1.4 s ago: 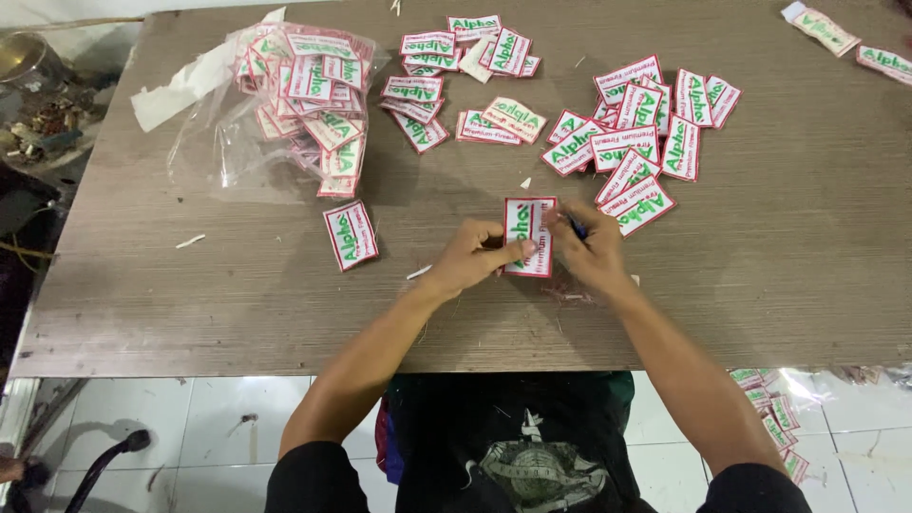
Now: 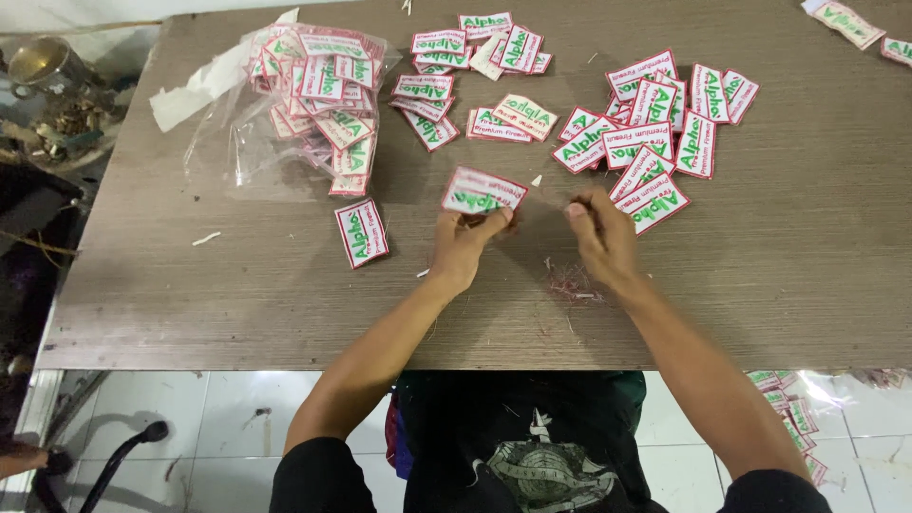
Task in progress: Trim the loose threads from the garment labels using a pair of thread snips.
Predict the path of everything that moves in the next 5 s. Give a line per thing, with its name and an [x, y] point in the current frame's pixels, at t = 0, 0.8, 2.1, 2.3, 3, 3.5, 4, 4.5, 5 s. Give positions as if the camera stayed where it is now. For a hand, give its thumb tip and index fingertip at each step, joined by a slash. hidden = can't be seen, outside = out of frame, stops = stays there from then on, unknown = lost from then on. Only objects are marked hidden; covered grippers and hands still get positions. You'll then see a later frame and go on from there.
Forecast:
white Alpha label with red border: [483, 194] [484, 193] [494, 193] [502, 189] [494, 187] stops
blue-handled thread snips: hidden [550, 215] [570, 213] [580, 209] [558, 220] [565, 222] [554, 227] stops
right hand: [571, 204]/[567, 210] [538, 217]/[554, 206] [560, 214]/[570, 214] [556, 213]/[568, 208] [545, 221]/[561, 213] [549, 225]/[569, 220] [541, 222]/[564, 221] [535, 232]/[558, 229] [535, 230]/[560, 224]

